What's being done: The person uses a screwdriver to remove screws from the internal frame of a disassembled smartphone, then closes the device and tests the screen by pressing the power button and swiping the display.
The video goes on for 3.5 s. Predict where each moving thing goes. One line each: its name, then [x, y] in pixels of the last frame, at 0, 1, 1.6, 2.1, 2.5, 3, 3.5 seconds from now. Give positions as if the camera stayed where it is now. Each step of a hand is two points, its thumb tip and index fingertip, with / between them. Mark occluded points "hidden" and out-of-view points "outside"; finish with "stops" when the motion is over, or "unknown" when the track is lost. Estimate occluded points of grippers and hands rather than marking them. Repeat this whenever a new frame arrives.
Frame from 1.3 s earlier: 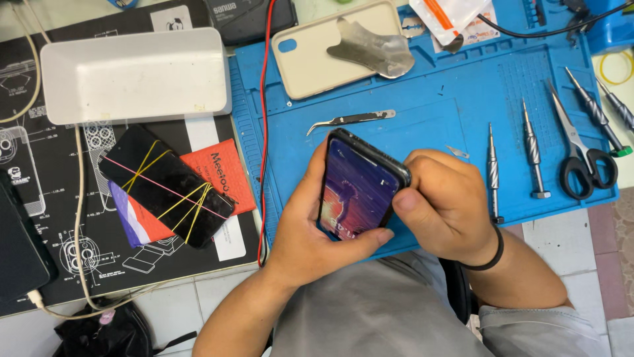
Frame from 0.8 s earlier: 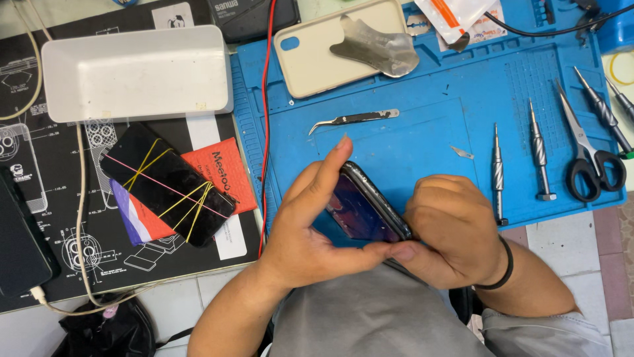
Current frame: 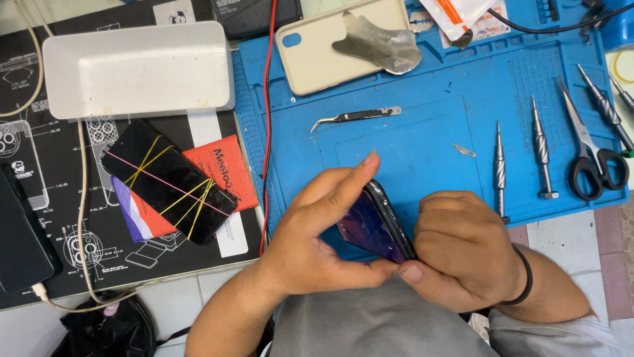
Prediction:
black smartphone with lit screen: [374, 223] [379, 211] [318, 224] [327, 226] [329, 227] [332, 228] [306, 195]
left hand: [390, 272]/[373, 165] [361, 281]/[313, 175] [347, 285]/[315, 178] [354, 289]/[338, 204] [355, 290]/[338, 211] [357, 291]/[340, 204] [335, 216]/[298, 182]
right hand: [402, 266]/[433, 266] [456, 207]/[435, 170] [374, 288]/[364, 206] [373, 290]/[361, 206] [373, 292]/[361, 207] [376, 290]/[362, 208] [345, 234]/[371, 181]

